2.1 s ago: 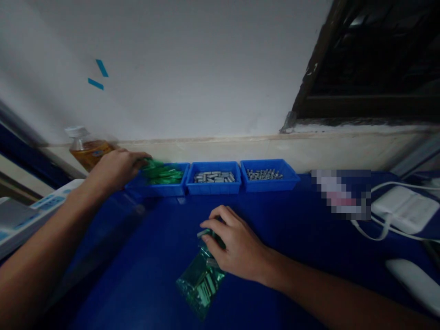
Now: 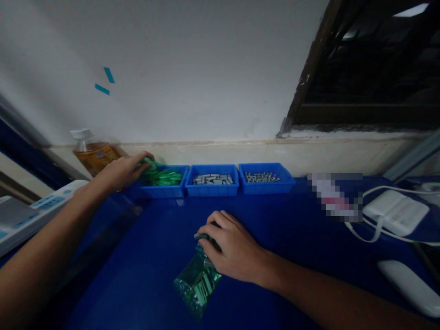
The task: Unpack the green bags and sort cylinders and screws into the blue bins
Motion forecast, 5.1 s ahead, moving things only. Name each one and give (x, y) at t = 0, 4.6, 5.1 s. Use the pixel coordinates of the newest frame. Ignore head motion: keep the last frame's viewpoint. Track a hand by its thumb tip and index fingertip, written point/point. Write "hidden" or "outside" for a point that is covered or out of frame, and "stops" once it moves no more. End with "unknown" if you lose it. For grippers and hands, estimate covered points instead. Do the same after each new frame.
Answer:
right hand: (202, 240)/(197, 239) (225, 254)/(223, 239) (225, 254)/(222, 239)

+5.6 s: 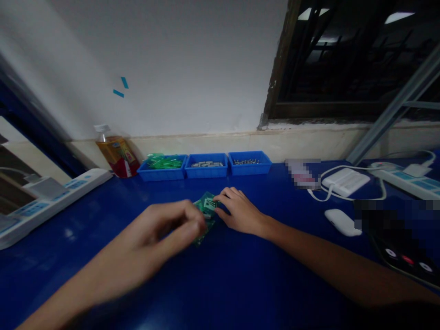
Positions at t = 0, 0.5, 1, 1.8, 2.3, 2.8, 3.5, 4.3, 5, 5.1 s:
small metal cylinder: (199, 203) (202, 203) (205, 202) (209, 201) (196, 206) (196, 206) (198, 208) (197, 203) (212, 170) (212, 162)
left hand: (186, 223)/(188, 222) (198, 207)/(202, 201) (199, 202)/(203, 196) (205, 202)/(207, 206) (197, 210)/(194, 208) (197, 216)/(200, 205) (194, 211)/(200, 208) (197, 209)/(200, 206) (204, 203)/(208, 194) (209, 207)/(212, 193)
right hand: (216, 210)/(213, 203) (217, 207)/(215, 201) (214, 211)/(212, 201) (212, 205)/(212, 204) (215, 160)/(218, 159) (211, 160)/(215, 158) (205, 215)/(203, 213) (206, 207)/(205, 210) (215, 173)/(215, 172) (216, 164)/(218, 163)

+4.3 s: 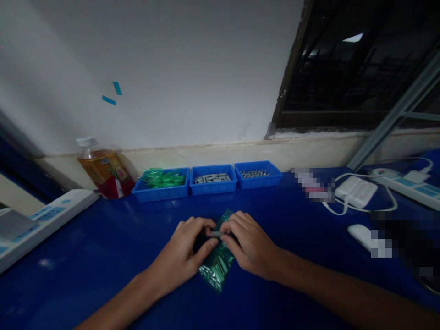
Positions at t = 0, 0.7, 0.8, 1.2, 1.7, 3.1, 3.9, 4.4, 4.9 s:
small green plastic bag: (225, 221) (225, 221) (225, 221) (225, 221) (225, 221) (226, 218) (218, 222) (150, 171) (155, 172)
small metal cylinder: (215, 234) (226, 188) (222, 177) hidden hidden hidden hidden hidden hidden
left hand: (214, 239)/(216, 234) (221, 231)/(222, 217) (226, 234)/(226, 215) (219, 234)/(222, 230) (220, 235)/(226, 220) (217, 207)/(222, 225) (215, 212)/(221, 226) (149, 162)/(155, 161) (153, 170)/(162, 170)
right hand: (224, 235)/(223, 238) (228, 191)/(228, 189) (226, 179)/(227, 177) (223, 176)/(225, 174) (227, 177)/(226, 175) (241, 232)/(230, 237) (239, 233)/(221, 223) (231, 241)/(220, 230) (229, 242)/(220, 234)

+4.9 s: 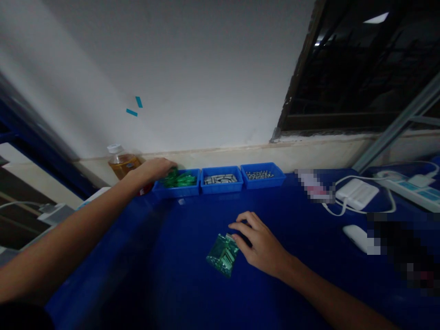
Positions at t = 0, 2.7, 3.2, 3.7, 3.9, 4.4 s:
left hand: (168, 171)/(176, 171) (225, 243)/(227, 242) (225, 244)/(227, 243) (221, 238)/(224, 237) (220, 240)/(224, 242) (227, 236)/(226, 237)

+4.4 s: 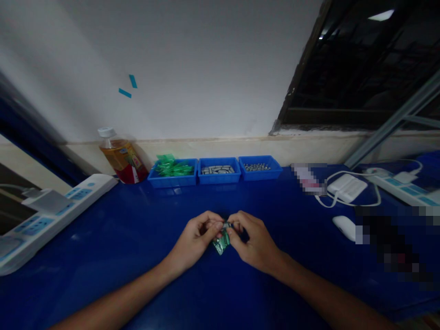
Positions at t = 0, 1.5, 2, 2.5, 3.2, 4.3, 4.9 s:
small green plastic bag: (221, 241) (221, 241) (221, 241) (216, 224) (218, 220) (181, 174) (169, 156)
left hand: (224, 223)/(223, 225) (222, 234)/(223, 225) (221, 233)/(224, 225) (213, 225)/(216, 207) (211, 224)/(216, 220) (176, 175)/(174, 170) (163, 152)/(173, 149)

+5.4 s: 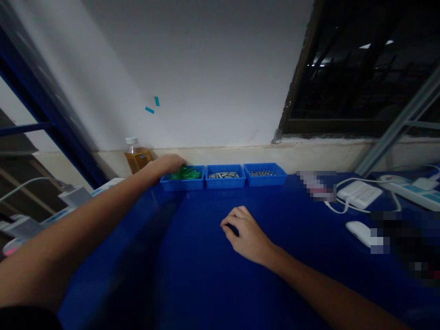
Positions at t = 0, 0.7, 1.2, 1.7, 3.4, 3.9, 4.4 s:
bunch of green plastic bags: (186, 174) (183, 173) (184, 174) (186, 175) (192, 224) stops
left hand: (181, 170)/(186, 169) (188, 179)/(193, 172) (182, 175)/(191, 172) (186, 177)/(190, 175) (193, 174)/(181, 172) (192, 184)/(187, 178) (185, 181)/(186, 178)
right hand: (225, 228)/(220, 230) (223, 229)/(220, 229) (223, 229)/(218, 226) (222, 229)/(218, 225) (226, 246)/(220, 235) stops

